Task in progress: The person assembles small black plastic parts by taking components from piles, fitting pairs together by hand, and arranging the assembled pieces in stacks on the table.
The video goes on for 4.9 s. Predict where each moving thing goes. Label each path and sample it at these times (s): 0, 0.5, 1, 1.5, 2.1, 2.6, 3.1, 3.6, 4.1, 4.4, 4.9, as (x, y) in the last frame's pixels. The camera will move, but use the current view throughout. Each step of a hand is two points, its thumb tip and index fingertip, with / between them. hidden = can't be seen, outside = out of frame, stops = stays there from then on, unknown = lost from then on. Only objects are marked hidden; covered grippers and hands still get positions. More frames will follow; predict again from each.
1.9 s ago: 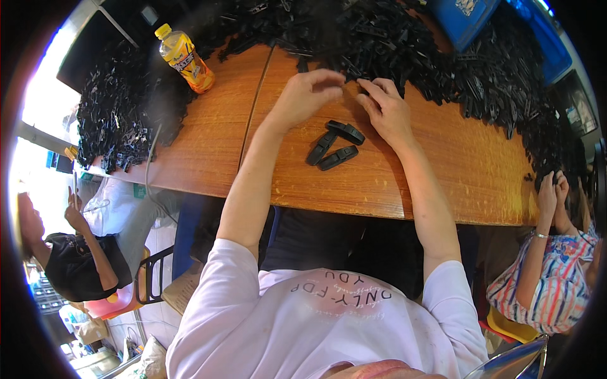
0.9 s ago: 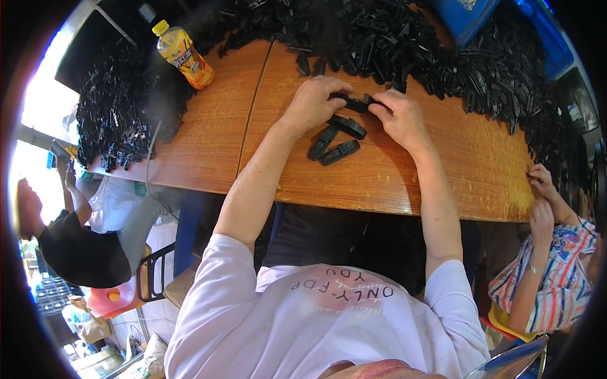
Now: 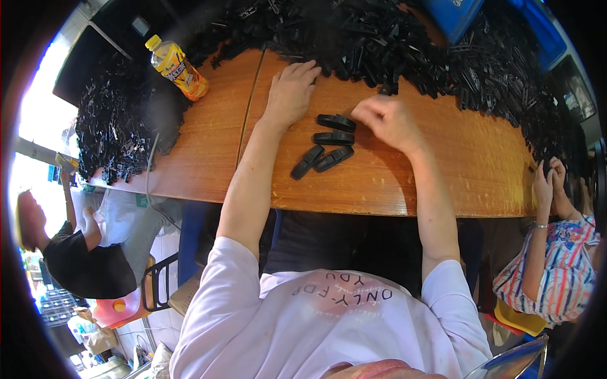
black plastic clip: hidden (348, 102) (349, 102) (348, 101) (349, 104) (346, 105) (350, 105) (347, 116) stops
black plastic clip: (298, 73) (298, 73) (298, 73) (298, 73) (298, 73) (298, 73) (298, 73) (299, 75) (337, 88) (338, 94) (344, 99)
small black plastic clip half: hidden (401, 103) (382, 105) (380, 103) (378, 99) (364, 107) hidden hidden hidden hidden hidden
small black plastic clip half: hidden hidden hidden hidden hidden (398, 91) (398, 91) (396, 93) (379, 98) (381, 102) (363, 101)
left hand: (311, 83)/(317, 64) (336, 100)/(351, 89) (342, 104)/(351, 92) (344, 105)/(348, 91) (340, 105)/(346, 92) (341, 106)/(348, 92) (346, 108)/(353, 95) (304, 75)/(295, 56) (324, 92)/(330, 84) (333, 96)/(339, 85) (341, 100)/(346, 88)
right hand: (356, 115)/(358, 112) (394, 101)/(404, 95) (370, 104)/(383, 98) (374, 96)/(381, 86) (383, 104)/(387, 97) (372, 112)/(374, 108) (359, 109)/(364, 105) (395, 92)/(400, 85) (384, 97)/(385, 97) (379, 104)/(382, 97) (366, 107)/(366, 99)

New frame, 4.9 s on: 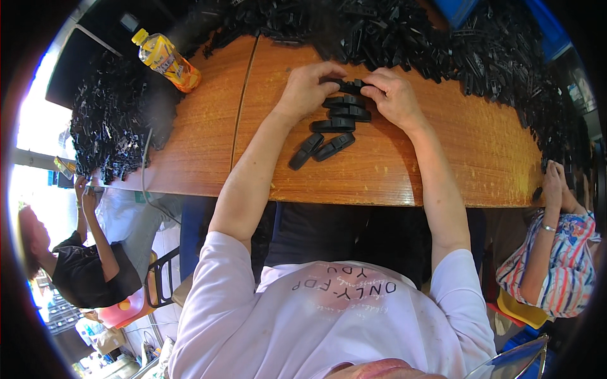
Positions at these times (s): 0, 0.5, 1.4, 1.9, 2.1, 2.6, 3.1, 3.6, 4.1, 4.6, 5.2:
black plastic clip: (333, 126) (333, 126) (333, 126) (333, 126) (333, 126) (333, 126) (333, 126) (336, 126) (336, 126) (338, 123) (310, 125)
black plastic clip: (350, 114) (350, 114) (350, 114) (350, 114) (350, 114) (350, 114) (349, 115) (253, 121) stops
black plastic clip: (343, 102) (343, 102) (348, 101) (350, 104) (350, 105) (349, 105) (252, 108) stops
left hand: (337, 85)/(341, 72) (335, 89)/(339, 67) (332, 105)/(334, 96) (335, 114)/(332, 101) (337, 115)/(333, 103) (335, 116)/(334, 102) (334, 115)/(332, 102) (325, 128)/(323, 120) (328, 129)/(324, 121) (328, 124)/(326, 118) (371, 120)/(360, 95)
right hand: (363, 92)/(363, 84) (366, 89)/(364, 80) (362, 107)/(364, 99) (367, 125)/(372, 120) (367, 123)/(379, 119) (380, 119)/(376, 110) (371, 124)/(369, 121) (353, 133)/(356, 127) (349, 137)/(351, 131) (361, 126)/(358, 122) (387, 82)/(384, 68)

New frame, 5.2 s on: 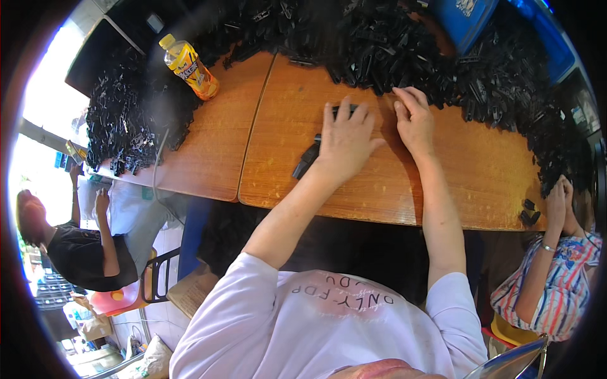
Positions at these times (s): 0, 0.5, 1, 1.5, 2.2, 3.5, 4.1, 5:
black plastic clip: (304, 163) (238, 167) stops
black plastic clip: (321, 138) (291, 140) (263, 142) stops
black plastic clip: (343, 111) (267, 105) stops
black plastic clip: hidden hidden (337, 97) (321, 107) (332, 122) (297, 123) stops
black plastic clip: hidden hidden hidden hidden hidden (397, 102) (329, 157) (378, 176)
small black plastic clip half: hidden hidden (380, 106) (358, 122) (366, 123) hidden hidden hidden
small black plastic clip half: hidden hidden hidden hidden hidden (418, 102) (373, 120) (393, 104)
left hand: (378, 139)/(369, 115) (329, 81)/(323, 62) (331, 106)/(332, 97) (324, 110)/(327, 97) (335, 122)/(342, 112) (384, 109)/(386, 102) (313, 157)/(316, 150) (378, 160)/(397, 154)
right hand: (396, 104)/(394, 91) (388, 107)/(384, 95) (398, 102)/(391, 90) (355, 127)/(358, 122) (359, 131)/(369, 123) (416, 107)/(416, 94) (379, 116)/(379, 115) (381, 107)/(386, 103)

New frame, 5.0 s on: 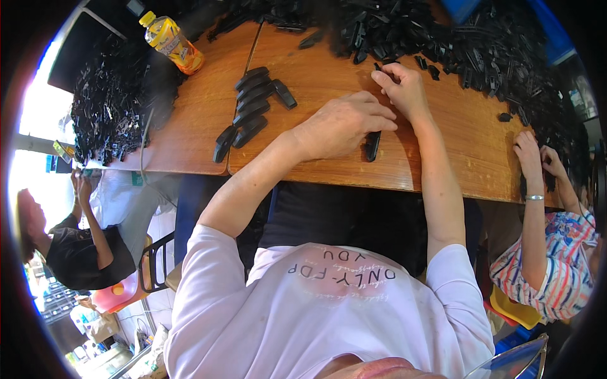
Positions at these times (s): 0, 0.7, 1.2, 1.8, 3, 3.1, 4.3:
black plastic clip: (373, 145) (342, 92) (343, 93) (242, 70) (237, 70) stops
black plastic clip: hidden hidden hidden hidden (326, 95) (326, 95) (245, 90)
small black plastic clip half: (384, 72) (364, 87) hidden hidden hidden hidden hidden
small black plastic clip half: hidden hidden hidden (418, 65) (347, 94) (346, 94) hidden
left hand: (371, 128)/(392, 122) (337, 103)/(347, 80) (339, 100)/(347, 78) (234, 98)/(236, 78) (322, 96)/(335, 80) (322, 96)/(335, 79) (331, 65)/(342, 53)
right hand: (372, 75)/(376, 71) (362, 95)/(361, 84) (349, 104)/(351, 99) (420, 72)/(425, 70) (350, 101)/(353, 94) (349, 101)/(353, 94) (362, 87)/(362, 74)

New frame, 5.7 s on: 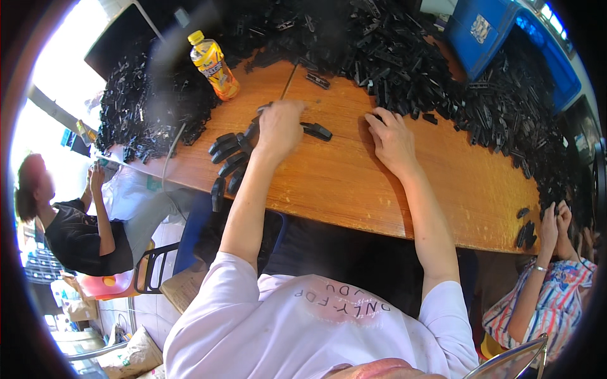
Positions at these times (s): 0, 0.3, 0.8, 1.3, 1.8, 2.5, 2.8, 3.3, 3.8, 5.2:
black plastic clip: (318, 81) (309, 77) (327, 126) (334, 145) (337, 148) (286, 124) stops
black plastic clip: hidden hidden hidden hidden hidden hidden (374, 116) (360, 139) (354, 140) (290, 137)
black plastic clip: hidden hidden hidden hidden hidden hidden hidden (344, 109) (344, 109) (345, 134)
black plastic clip: hidden hidden hidden hidden hidden hidden (369, 102) (355, 110) (355, 110) (364, 127)
small black plastic clip half: (376, 117) (366, 135) (375, 133) (359, 148) hidden hidden hidden hidden hidden hidden
small black plastic clip half: hidden hidden hidden hidden hidden hidden (398, 122) (383, 134) (373, 141) hidden
left hand: (302, 119)/(309, 107) (319, 68)/(312, 61) (342, 133)/(331, 121) (333, 146)/(337, 133) (337, 151)/(343, 136) (383, 111)/(384, 85) (367, 126)/(370, 103) (349, 141)/(356, 130) (348, 141)/(357, 124) (327, 153)/(334, 143)
right hand: (370, 129)/(369, 115) (369, 130)/(368, 120) (371, 138)/(374, 129) (357, 156)/(358, 148) (349, 156)/(354, 153) (408, 124)/(410, 117) (392, 125)/(395, 117) (385, 138)/(385, 131) (376, 149)/(377, 143) (370, 139)/(369, 131)

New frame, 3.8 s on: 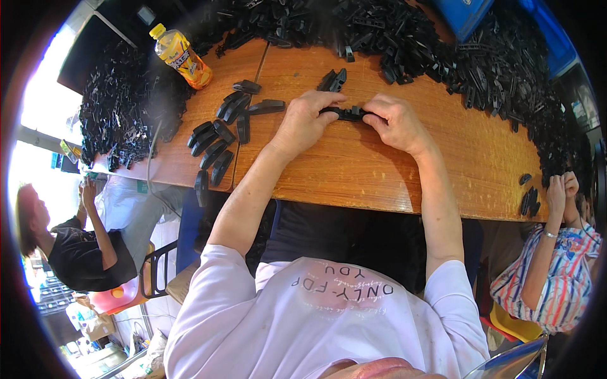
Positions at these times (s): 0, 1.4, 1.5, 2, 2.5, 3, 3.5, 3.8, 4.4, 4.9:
black plastic clip: (340, 113) (268, 117) stops
black plastic clip: (326, 81) (329, 107) (330, 112) (340, 122) (336, 118) (332, 121) (320, 117) (273, 118) (263, 125) (263, 125)
black plastic clip: (338, 81) (349, 98) (354, 92) (354, 92) (354, 92) (354, 92) (354, 92) (354, 92) (332, 100) (334, 121)
small black plastic clip half: hidden hidden hidden hidden hidden hidden hidden hidden (374, 98) (356, 117)
left hand: (334, 115)/(341, 95) (312, 129)/(319, 117) (312, 138)/(320, 124) (338, 128)/(340, 112) (327, 123)/(331, 108) (327, 123)/(332, 107) (306, 125)/(311, 108) (328, 104)/(336, 85) (319, 105)/(316, 98) (322, 115)/(334, 103)
right hand: (365, 120)/(366, 114) (357, 110)/(356, 102) (354, 115)/(352, 107) (363, 107)/(360, 99) (366, 118)/(364, 108) (357, 124)/(358, 116) (372, 99)/(374, 90) (396, 87)/(393, 73) (375, 103)/(372, 89) (362, 118)/(354, 106)

